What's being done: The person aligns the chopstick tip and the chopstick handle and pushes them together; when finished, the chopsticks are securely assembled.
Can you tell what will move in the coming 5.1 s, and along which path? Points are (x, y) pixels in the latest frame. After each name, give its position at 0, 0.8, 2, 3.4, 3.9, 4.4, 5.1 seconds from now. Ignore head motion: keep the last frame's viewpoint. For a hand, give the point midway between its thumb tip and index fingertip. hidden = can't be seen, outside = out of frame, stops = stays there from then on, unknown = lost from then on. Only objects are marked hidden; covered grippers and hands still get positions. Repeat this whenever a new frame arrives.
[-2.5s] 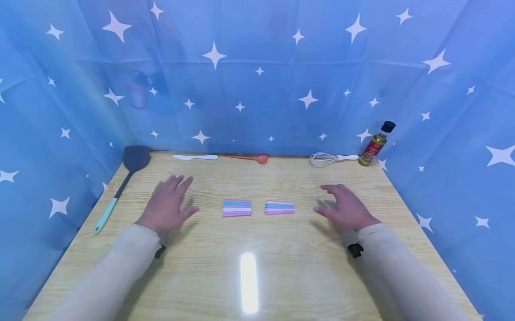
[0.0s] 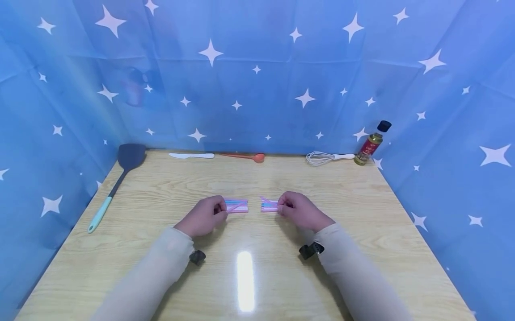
pink chopstick handle: (233, 209) (240, 194) (237, 198) stops
pink chopstick tip: (273, 202) (273, 192) (268, 198) stops
left hand: (232, 214) (239, 197) (236, 200) stops
right hand: (286, 209) (282, 193) (279, 200) stops

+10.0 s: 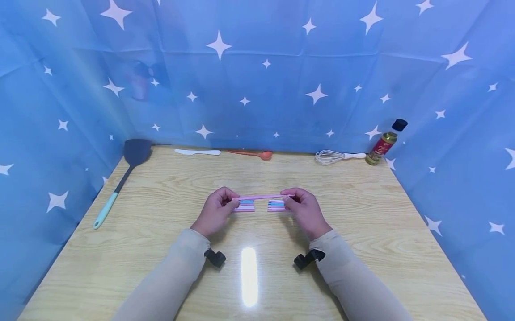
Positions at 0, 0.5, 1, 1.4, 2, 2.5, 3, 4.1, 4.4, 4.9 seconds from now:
pink chopstick handle: (247, 198) (220, 185) (210, 186) stops
pink chopstick tip: (277, 196) (244, 179) (232, 177) stops
left hand: (244, 199) (215, 188) (205, 189) (203, 191) (228, 200) (235, 209) (234, 210) (236, 207) stops
right hand: (290, 195) (294, 192) (294, 193) (294, 193) (297, 196) (295, 211) (293, 214) (290, 207) (288, 203) (288, 203)

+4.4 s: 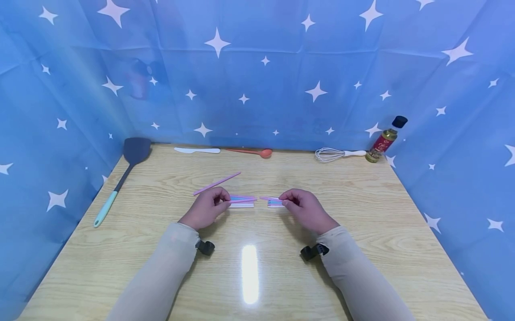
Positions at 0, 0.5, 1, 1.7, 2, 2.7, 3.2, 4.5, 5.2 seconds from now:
pink chopstick handle: (242, 201) (243, 202) (243, 203) (245, 200) (245, 200) (235, 193) (205, 181) stops
pink chopstick tip: (274, 199) (273, 199) (273, 203) (276, 200) (276, 200) (266, 195) (231, 173) stops
left hand: (236, 203) (237, 203) (238, 203) (241, 201) (242, 201) (232, 194) (202, 184) (196, 184) (221, 193)

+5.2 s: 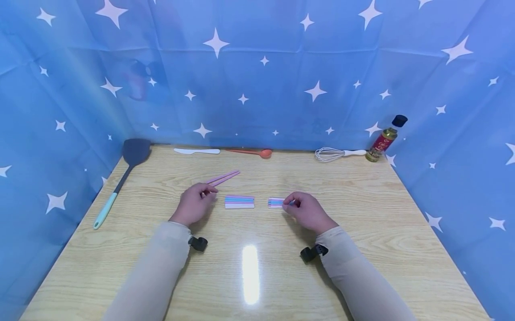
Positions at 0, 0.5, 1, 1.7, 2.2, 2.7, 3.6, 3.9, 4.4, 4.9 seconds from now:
white chopstick handle: (240, 207) (242, 206) (238, 210) (240, 204) (243, 204) (244, 206) (245, 201) (246, 203) (246, 204) (222, 188)
white chopstick tip: (277, 207) (278, 207) (281, 213) (277, 206) (271, 204) (272, 206) (276, 202) (276, 202) (276, 203) (248, 183)
left hand: (221, 193) (236, 208) (233, 212) (234, 207) (238, 207) (238, 209) (242, 204) (243, 205) (242, 205) (217, 192)
right hand: (290, 207) (291, 210) (291, 212) (289, 210) (284, 209) (284, 209) (283, 204) (284, 205) (283, 205) (287, 194)

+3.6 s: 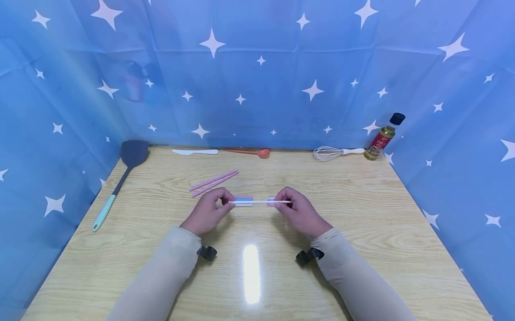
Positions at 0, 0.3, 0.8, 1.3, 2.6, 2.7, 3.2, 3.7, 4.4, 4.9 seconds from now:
white chopstick handle: (243, 202) (244, 203) (244, 204) (220, 188) (207, 189) stops
white chopstick tip: (274, 202) (275, 202) (274, 203) (246, 183) (229, 177) stops
white chopstick tip: (271, 198) (271, 198) (271, 198) (271, 198) (271, 198) (271, 198) (271, 198) (271, 198) (282, 200) (282, 201)
left hand: (241, 204) (242, 205) (241, 205) (216, 192) (202, 197) (201, 196) (199, 194) (233, 203) (235, 207) (230, 213)
right hand: (281, 204) (282, 205) (281, 205) (286, 194) (283, 197) (283, 197) (283, 198) (295, 200) (297, 203) (299, 204)

